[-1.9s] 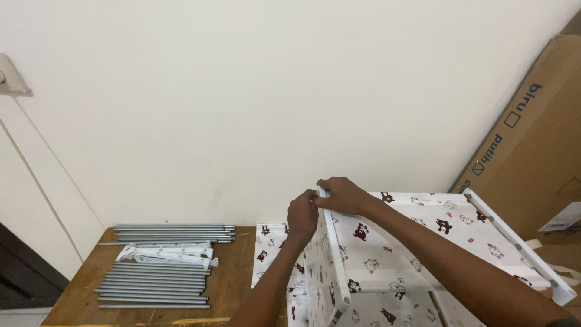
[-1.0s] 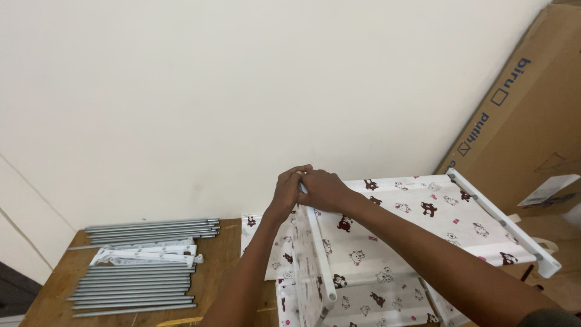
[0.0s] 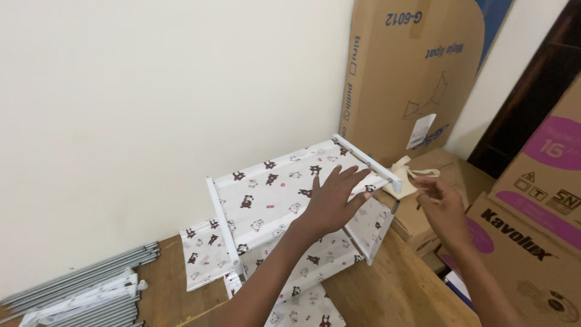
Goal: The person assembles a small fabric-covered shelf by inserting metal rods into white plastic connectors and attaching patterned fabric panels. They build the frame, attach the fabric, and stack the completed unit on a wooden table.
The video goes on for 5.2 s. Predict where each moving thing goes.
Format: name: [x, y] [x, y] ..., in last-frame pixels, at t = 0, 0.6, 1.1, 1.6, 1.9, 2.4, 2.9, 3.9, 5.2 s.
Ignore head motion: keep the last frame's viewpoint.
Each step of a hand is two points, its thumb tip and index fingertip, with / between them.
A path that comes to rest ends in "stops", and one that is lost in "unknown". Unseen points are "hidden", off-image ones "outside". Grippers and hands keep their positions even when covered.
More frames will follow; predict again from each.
bear-patterned fabric shelf unit: [290, 213] [291, 222] [293, 221] [294, 220] [292, 221] [294, 220] [294, 221] [283, 221] [277, 219]
left hand: [369, 196]/[368, 170] [386, 198]/[392, 197] [394, 219]/[394, 208] [395, 221]/[396, 211] [388, 206]/[397, 206] [393, 208]/[400, 209] [398, 214]/[397, 213] [389, 220]/[393, 224] [344, 147]/[335, 149]
right hand: [418, 196]/[416, 180] [391, 217]/[390, 215] [392, 217]/[390, 218] [392, 218]/[389, 217] [395, 220]/[392, 217] [392, 219]/[387, 216] [392, 218]/[389, 215] [392, 189]/[385, 186] [334, 159]/[334, 165]

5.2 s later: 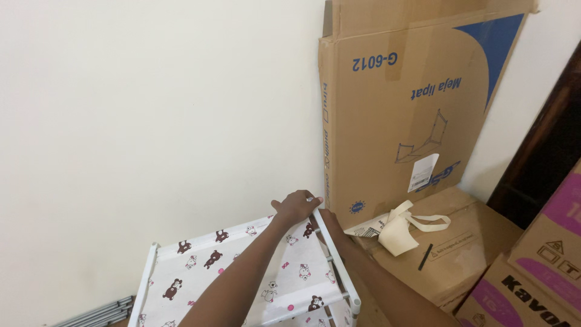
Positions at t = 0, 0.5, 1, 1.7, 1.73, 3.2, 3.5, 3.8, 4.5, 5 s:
bear-patterned fabric shelf unit: [241, 286] [239, 285] [239, 288] [239, 292] [239, 292] [241, 293] [241, 296] [240, 300] [242, 317] [250, 307]
left hand: [317, 201]/[310, 202] [315, 199]/[310, 202] [320, 202]/[310, 202] [320, 202]/[311, 202] [320, 202]/[311, 202] [312, 202]/[311, 205] [314, 204]/[312, 203] [314, 207]/[311, 208] outside/[105, 299] outside
right hand: [312, 212]/[311, 219] [318, 215]/[317, 214] [314, 218]/[312, 219] [314, 220]/[313, 223] [314, 220]/[313, 223] [311, 219]/[312, 224] [310, 218]/[311, 222] [310, 220]/[311, 224] [357, 262]/[342, 260] [344, 325]/[353, 319]

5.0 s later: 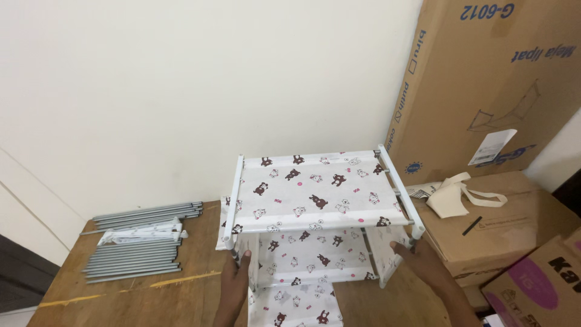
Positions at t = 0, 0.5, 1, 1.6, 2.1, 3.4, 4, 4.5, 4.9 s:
bear-patterned fabric shelf unit: [318, 216] [303, 192] [318, 184] [427, 238] [466, 274] [384, 254] stops
left hand: [250, 256]/[243, 252] [220, 242]/[225, 247] [228, 229]/[234, 228] [321, 215]/[325, 216] [358, 214]/[361, 215] [338, 232]/[334, 210] [265, 238]/[254, 210] [196, 252]/[184, 233] [132, 260]/[116, 245]
right hand: [394, 246]/[400, 246] [384, 221]/[385, 222] [398, 226]/[400, 232] outside outside outside [326, 270]/[341, 243] [257, 245]/[269, 218] [201, 250]/[211, 224]

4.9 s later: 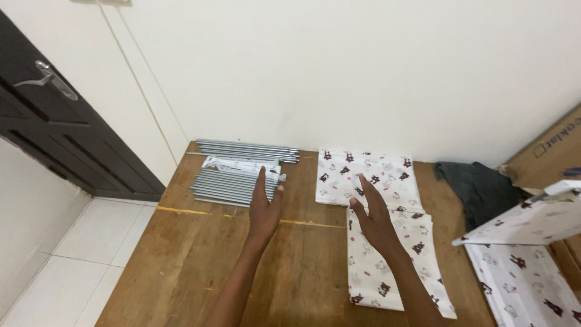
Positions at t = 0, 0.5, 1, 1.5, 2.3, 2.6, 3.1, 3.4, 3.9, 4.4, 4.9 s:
white plastic connector bar: hidden [229, 164] [232, 163] [223, 175] [263, 251] [264, 258] stops
left hand: [280, 186]/[262, 167] [225, 153]/[219, 139] [218, 176]/[213, 164] [220, 176]/[224, 180] [230, 253]/[226, 252] [231, 266]/[227, 261] [259, 225]/[229, 193] [268, 194]/[230, 154] [236, 172]/[210, 143] [231, 171]/[213, 149] [234, 182]/[218, 166]
right hand: [352, 199]/[361, 175] [273, 174]/[276, 166] [267, 180]/[270, 175] [257, 186]/[257, 180] [299, 255]/[299, 248] [301, 257]/[301, 245] [281, 226]/[291, 198] [292, 197]/[299, 164] [285, 150]/[284, 136] [293, 149]/[293, 147] [294, 152]/[298, 152]

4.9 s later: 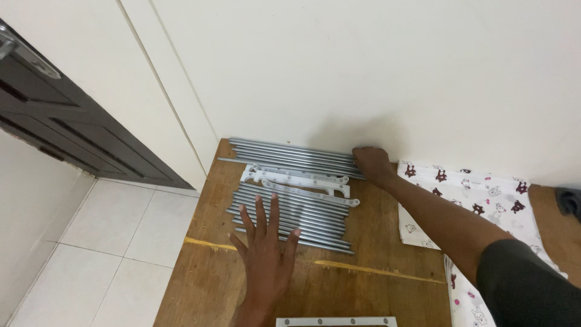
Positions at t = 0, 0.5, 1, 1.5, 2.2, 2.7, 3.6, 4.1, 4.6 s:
white plastic connector bar: [336, 322] [336, 322] [336, 322] [336, 322] [327, 317] [297, 318] outside stops
gray metal rod: hidden hidden [439, 224] outside [516, 295] [439, 280] [376, 274] [361, 263] [352, 264]
left hand: [298, 229]/[272, 198] [296, 243]/[271, 212] [335, 256]/[301, 207] outside/[399, 321] [333, 320]/[332, 295] [302, 316]/[301, 310] outside/[320, 305] outside/[320, 308] outside/[317, 313]
right hand: [355, 160]/[359, 160] [365, 157]/[363, 153] [533, 202]/[508, 199] [559, 299]/[522, 268] [429, 311]/[437, 312] [389, 300]/[395, 299] [343, 293]/[346, 292] [335, 289]/[342, 286] [329, 289]/[342, 291]

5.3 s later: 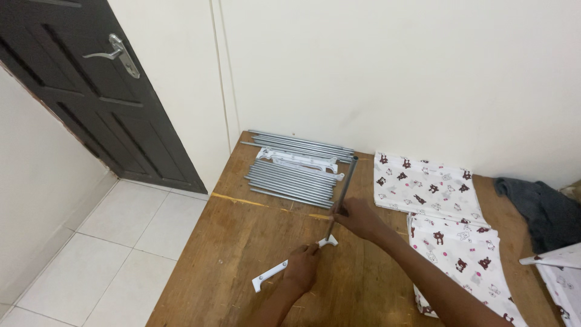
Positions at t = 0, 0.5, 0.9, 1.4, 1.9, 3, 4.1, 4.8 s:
white plastic connector bar: [293, 261] [295, 261] [315, 212] [326, 201] [321, 204] [322, 212] stops
gray metal rod: [341, 198] [345, 199] [400, 167] [427, 177] [409, 224] [397, 241] stops
gray metal rod: hidden hidden hidden hidden hidden hidden [314, 142] [373, 149]
left hand: [311, 266]/[317, 251] [307, 260]/[315, 249] [285, 223]/[290, 212] [301, 210]/[299, 206] [303, 226]/[299, 220] [318, 147]/[317, 143] [292, 141]/[297, 139] [307, 142]/[311, 139]
right hand: [332, 216]/[334, 214] [335, 217]/[336, 215] [376, 183]/[376, 181] [401, 181]/[399, 180] [409, 216]/[404, 218] [354, 156]/[353, 155] [357, 143]/[358, 144] [463, 163]/[457, 162]

